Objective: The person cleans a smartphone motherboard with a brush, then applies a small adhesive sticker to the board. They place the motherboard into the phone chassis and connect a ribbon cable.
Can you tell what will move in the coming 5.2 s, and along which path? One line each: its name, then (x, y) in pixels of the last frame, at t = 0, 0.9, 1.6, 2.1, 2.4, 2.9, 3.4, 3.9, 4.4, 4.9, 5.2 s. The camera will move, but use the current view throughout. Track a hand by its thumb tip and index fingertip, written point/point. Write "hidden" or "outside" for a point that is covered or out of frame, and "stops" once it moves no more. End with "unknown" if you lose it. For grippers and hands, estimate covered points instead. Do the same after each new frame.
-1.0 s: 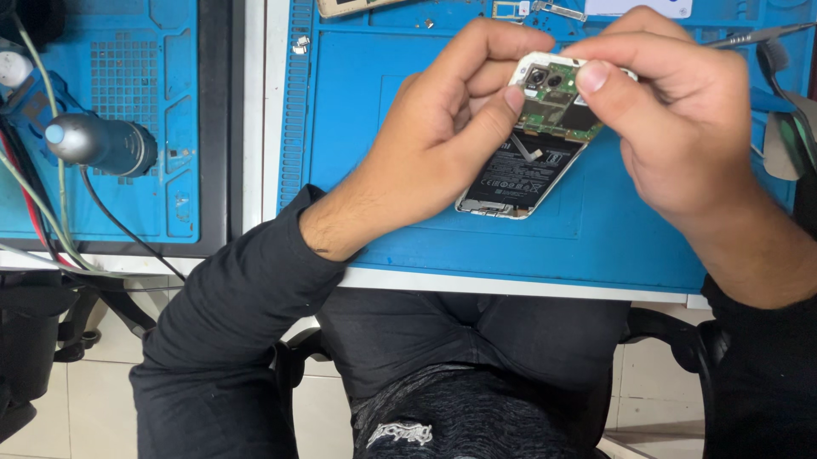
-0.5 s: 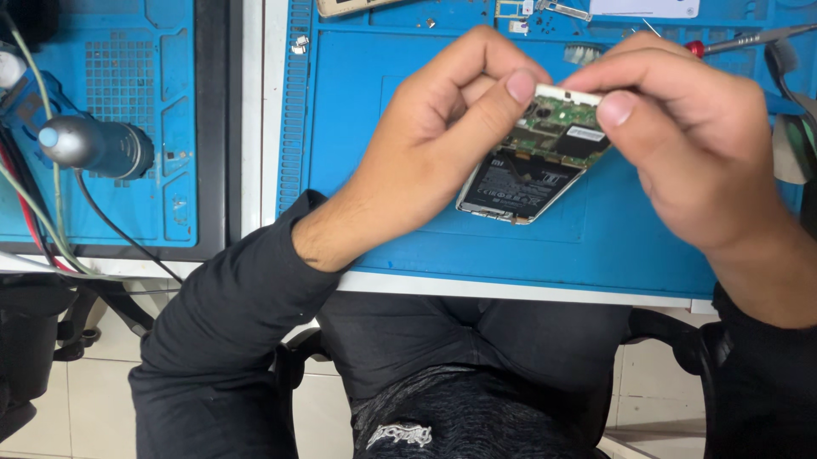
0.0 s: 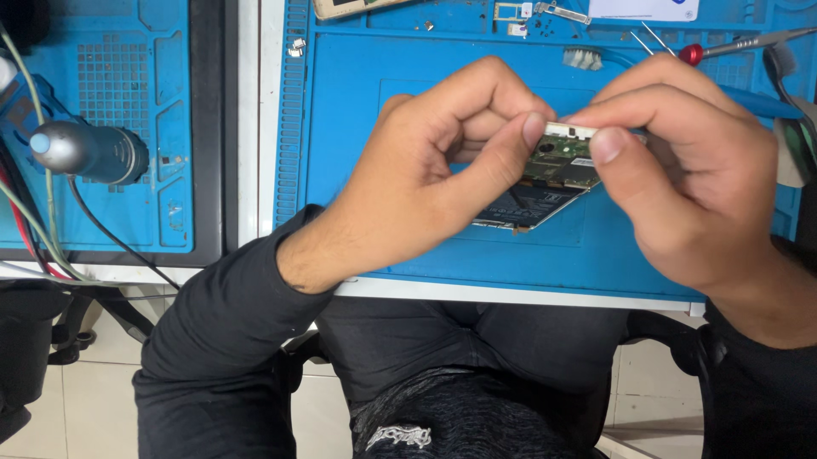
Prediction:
opened white smartphone with green motherboard and black battery: (543, 176) (523, 144) (522, 149) (525, 155) (527, 157) (539, 137) (536, 132) (537, 128) (535, 125) (535, 136) (541, 135)
left hand: (533, 136)/(532, 145) (497, 61)/(510, 69) (499, 64)/(507, 79) (508, 70)/(518, 88) (523, 84)/(528, 100) (529, 62)/(539, 73) (515, 59)/(529, 71) (518, 97)/(537, 45) (516, 102)/(537, 38) (507, 111)/(540, 45) (501, 122)/(539, 46)
right hand: (600, 138)/(581, 131) (594, 99)/(596, 67) (592, 95)/(589, 64) (602, 88)/(596, 69) (587, 86)/(560, 85) (574, 78)/(560, 73) (586, 87)/(564, 71) (581, 104)/(560, 66) (578, 103)/(559, 63) (548, 120)/(548, 76) (545, 117)/(544, 75)

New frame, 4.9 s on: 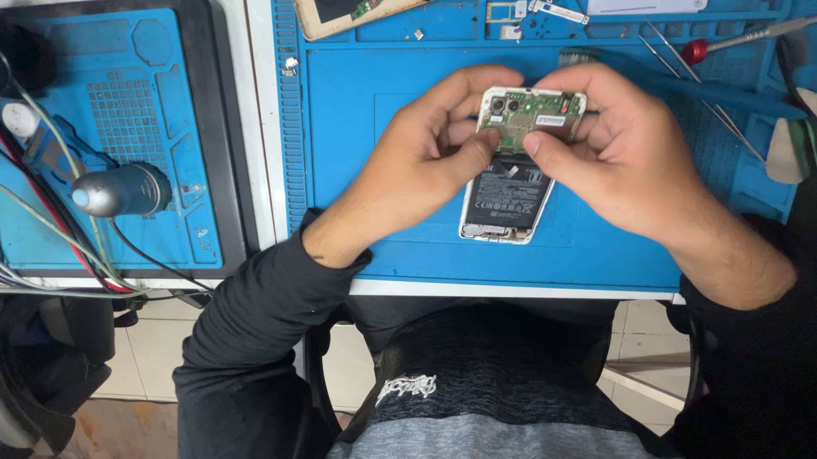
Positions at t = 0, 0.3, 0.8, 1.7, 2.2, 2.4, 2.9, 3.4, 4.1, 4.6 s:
opened white smartphone with green motherboard and black battery: (518, 166) (524, 165) (526, 166) (525, 162) (524, 152) (526, 152) (528, 157) (525, 147) stops
left hand: (491, 144)/(520, 82) (486, 154)/(519, 83) (493, 157)/(521, 84) (490, 149)/(510, 87) (491, 141)/(509, 73) (492, 144)/(509, 78) (493, 150)/(511, 82) (482, 136)/(495, 58) (489, 134)/(496, 63) (479, 121)/(485, 28)
right hand: (532, 148)/(532, 104) (529, 146)/(528, 105) (534, 147)/(534, 113) (541, 144)/(546, 103) (534, 162)/(548, 84) (530, 153)/(553, 91) (528, 154)/(545, 99) (559, 157)/(558, 68) (541, 131)/(546, 55) (580, 146)/(583, 34)

